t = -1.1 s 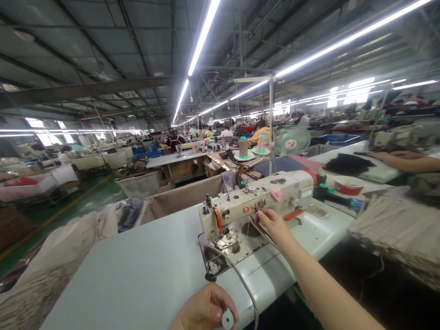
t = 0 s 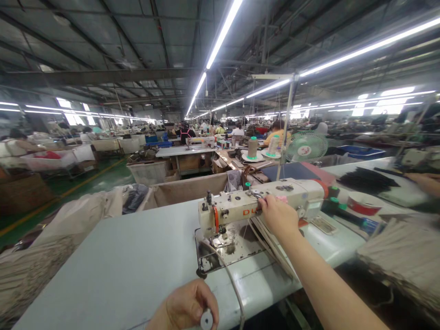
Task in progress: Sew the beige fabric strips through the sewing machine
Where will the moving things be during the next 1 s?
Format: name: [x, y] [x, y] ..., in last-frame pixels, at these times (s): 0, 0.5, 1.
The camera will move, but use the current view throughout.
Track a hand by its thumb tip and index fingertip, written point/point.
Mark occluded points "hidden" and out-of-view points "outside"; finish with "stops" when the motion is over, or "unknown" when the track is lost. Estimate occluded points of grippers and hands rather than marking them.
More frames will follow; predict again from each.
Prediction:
small round metal bobbin: [206, 320] [200, 285] [194, 257]
thread snips: [258, 195] [237, 242] [224, 290]
right hand: [262, 198]/[265, 204] [239, 244]/[243, 257] [223, 288]/[227, 300]

